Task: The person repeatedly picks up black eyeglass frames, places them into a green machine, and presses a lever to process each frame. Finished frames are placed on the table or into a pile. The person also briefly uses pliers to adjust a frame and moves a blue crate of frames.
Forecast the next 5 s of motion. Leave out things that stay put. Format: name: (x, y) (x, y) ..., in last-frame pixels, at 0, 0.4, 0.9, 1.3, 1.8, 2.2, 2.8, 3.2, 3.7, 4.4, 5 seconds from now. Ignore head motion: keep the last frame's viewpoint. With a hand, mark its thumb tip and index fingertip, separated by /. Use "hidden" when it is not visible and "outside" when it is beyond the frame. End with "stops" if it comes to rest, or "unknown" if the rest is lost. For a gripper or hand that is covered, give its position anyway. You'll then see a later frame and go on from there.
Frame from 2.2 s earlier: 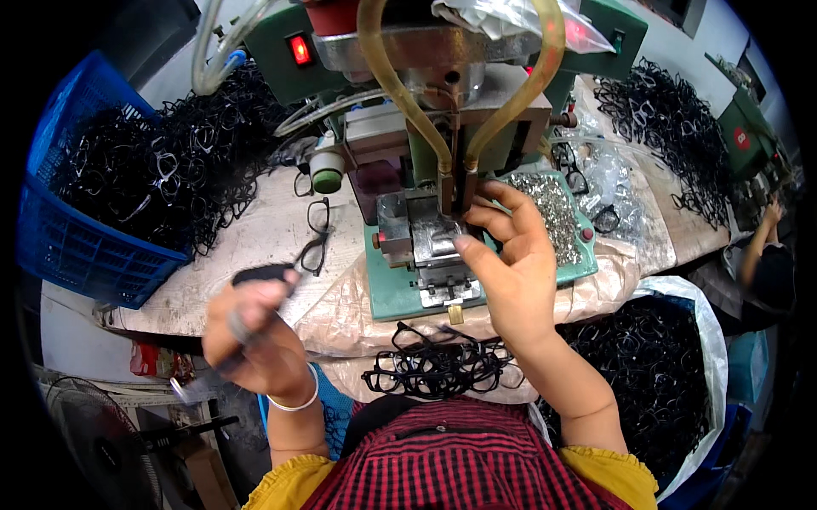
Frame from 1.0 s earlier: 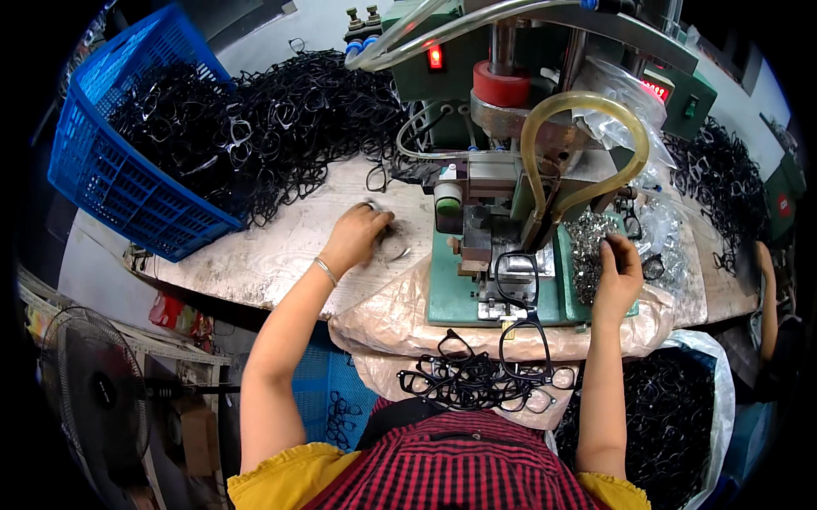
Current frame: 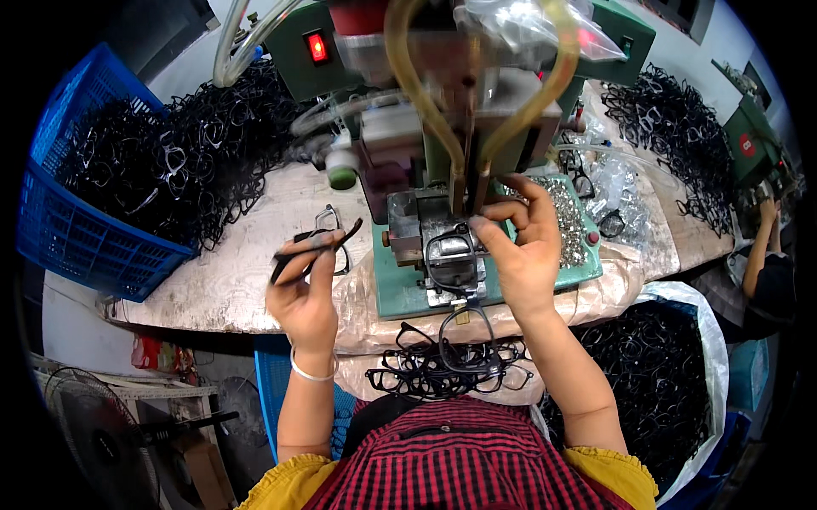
black eyeglass frame: (317, 249) (462, 298) (469, 300) (469, 300) (469, 300) (469, 300) hidden hidden hidden hidden hidden
black eyeglass frame: (332, 240) (332, 240) (332, 240) (325, 228) (338, 219) (327, 243) (369, 297) (477, 287) (478, 233) stops
small bunch of black eyeglass frames: (444, 366) (444, 366) (444, 366) (444, 366) (444, 366) (444, 366) (444, 366) (444, 366) (514, 372) hidden hidden
left hand: (327, 256)/(324, 247) (454, 318)/(469, 306) (403, 295)/(407, 271) (324, 233)/(329, 211) (344, 224)/(331, 220) (330, 242)/(331, 236) (411, 282)/(411, 270) (462, 317)/(464, 296) (509, 391)/(491, 340) (372, 364)/(373, 352) (355, 188)/(363, 168)
right hand: (477, 224)/(504, 182) (526, 233)/(530, 208) (570, 226)/(568, 216) (558, 228)/(561, 220) (584, 261)/(587, 253) (486, 222)/(503, 195) (514, 236)/(518, 199) (539, 236)/(539, 222) (565, 209)/(564, 197) (564, 257)/(561, 242) (468, 222)/(489, 178)

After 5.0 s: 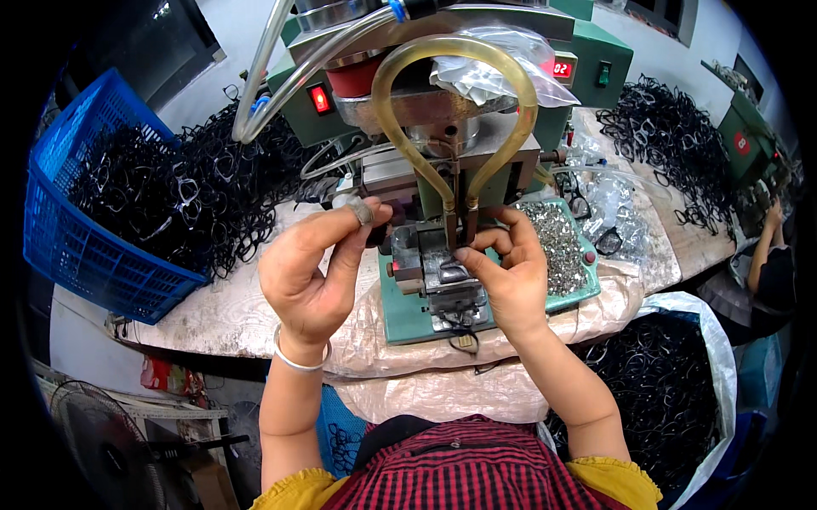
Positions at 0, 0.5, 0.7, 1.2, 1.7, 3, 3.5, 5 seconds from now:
large heap of black eyeglass frames: (249, 172) (249, 172) (249, 172) (241, 174) (261, 162) (268, 199) stops
left hand: (356, 229)/(363, 211) (273, 297)/(260, 284) (225, 271)/(209, 272) (200, 195)/(199, 202) (251, 162)/(240, 158) (294, 254)/(278, 241) (313, 262)/(306, 238) (312, 269)/(338, 277)
right hand: (463, 252)/(481, 209) (449, 322)/(448, 289) (286, 261)/(293, 241) (272, 165)/(299, 155) (297, 114)/(305, 121) (528, 299)/(527, 287) (504, 276)/(500, 269) (509, 260)/(525, 230)

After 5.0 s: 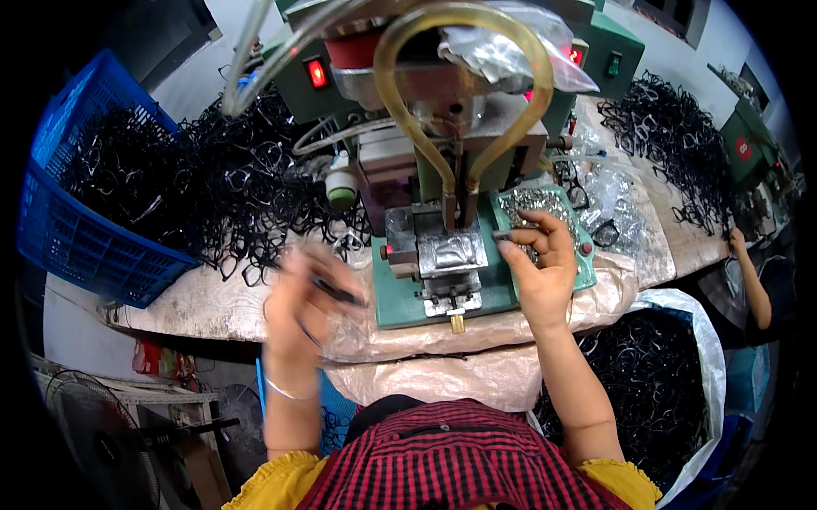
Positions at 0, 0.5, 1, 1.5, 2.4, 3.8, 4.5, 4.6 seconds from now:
black eyeglass frame: (319, 296) (462, 308) (402, 370) stops
black eyeglass frame: hidden (266, 303) (266, 303) (265, 282) (253, 260) (454, 314) stops
black eyeglass frame: hidden hidden hidden hidden hidden (252, 272) (294, 262) (307, 277)
left hand: (301, 252)/(328, 260) (464, 289)/(480, 308) (351, 334)/(367, 340) (282, 293)/(265, 286) (249, 260)/(256, 254) (275, 272)/(279, 255) (297, 264)/(302, 252) (314, 275)/(317, 267)
right hand: (505, 247)/(523, 217) (565, 225)/(566, 218) (553, 232)/(552, 223) (547, 215)/(547, 204) (466, 237)/(485, 204) (544, 214)/(544, 205) (482, 232)/(490, 209) (472, 237)/(490, 208)

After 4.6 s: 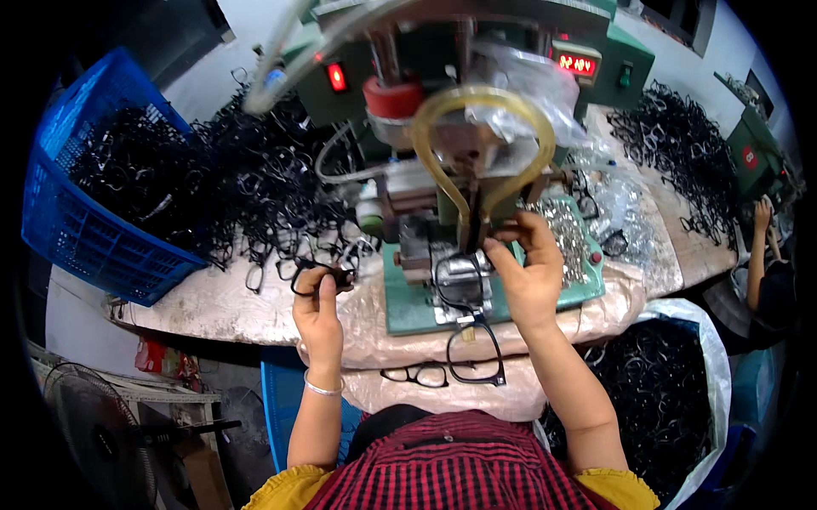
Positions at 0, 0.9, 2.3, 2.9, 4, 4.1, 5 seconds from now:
black eyeglass frame: (322, 277) (471, 314) (460, 328) (460, 328) hidden hidden hidden
black eyeglass frame: hidden hidden (246, 242) (352, 223) (471, 316) stops
left hand: (327, 275)/(330, 268) (473, 324)/(476, 317) (253, 233)/(252, 248) (333, 200)/(341, 224) (434, 321)/(409, 304) (402, 308)/(379, 293) (338, 210)/(334, 205)
right hand: (487, 242)/(505, 213) (549, 246)/(554, 239) (570, 241)/(573, 234) (475, 243)/(498, 201) (567, 239)/(568, 227) (579, 238)/(581, 228) (563, 251)/(564, 243)

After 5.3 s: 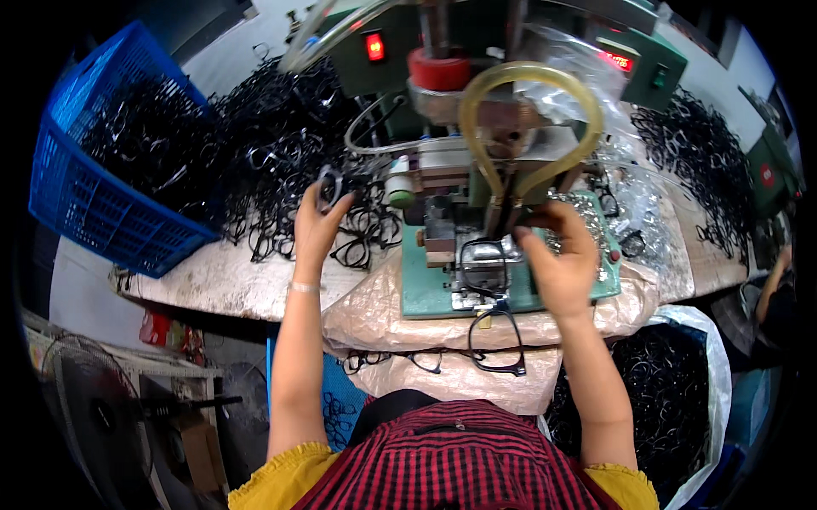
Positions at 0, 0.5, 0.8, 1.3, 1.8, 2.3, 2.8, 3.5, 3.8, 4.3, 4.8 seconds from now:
clear eyeglass frame: (331, 187) (329, 224) (493, 309) (492, 306) (490, 307) (490, 307) (490, 307) hidden hidden hidden hidden
black eyeglass frame: hidden hidden hidden hidden hidden (300, 223) (333, 252) (489, 304) (488, 306) (498, 307) (498, 307)
black eyeglass frame: hidden hidden hidden hidden hidden hidden hidden hidden hidden (303, 176) (283, 164)
left hand: (346, 196)/(327, 186) (336, 190)/(363, 176) (508, 295)/(521, 310) (471, 302)/(501, 321) (328, 229)/(332, 216) (319, 220)/(312, 212) (304, 231)/(338, 232) (504, 280)/(516, 299) (456, 310)/(480, 329) (305, 178)/(304, 169) (291, 165)/(293, 166)
right hand: (526, 233)/(534, 210) (503, 244)/(528, 191) (569, 250)/(576, 234) (571, 232)/(574, 224) (567, 226)/(568, 218) (569, 256)/(567, 243) (510, 233)/(535, 196) (571, 242)/(577, 235) (557, 233)/(560, 223) (575, 218)/(576, 206) (589, 273)/(588, 263)

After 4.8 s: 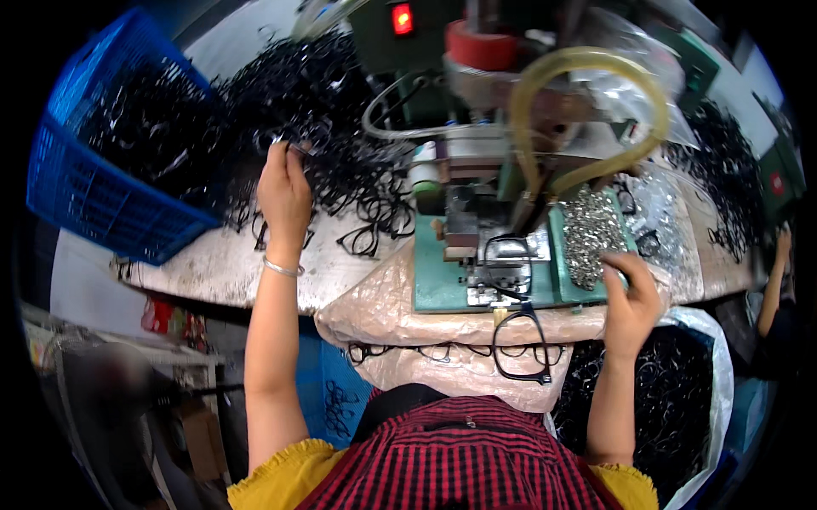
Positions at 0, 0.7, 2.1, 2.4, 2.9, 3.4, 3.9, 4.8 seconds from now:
black eyeglass frame: (288, 147) (381, 205) (515, 307) (515, 307) (515, 307) hidden hidden hidden
black eyeglass frame: hidden hidden (363, 228) (359, 223) (365, 239) (524, 309) (525, 320) (525, 320)
left hand: (297, 148)/(300, 149) (406, 230)/(393, 201) (371, 229)/(378, 220) (355, 216)/(362, 207) (353, 233)/(360, 228) (499, 323)/(512, 307) (507, 334)/(516, 317) (302, 207)/(303, 193)
right hand: (608, 271)/(608, 261) (531, 246)/(560, 193) (610, 254)/(613, 246) (609, 287)/(611, 280) (537, 224)/(559, 193) (575, 238)/(580, 219) (591, 234)/(593, 227) (605, 287)/(611, 279)

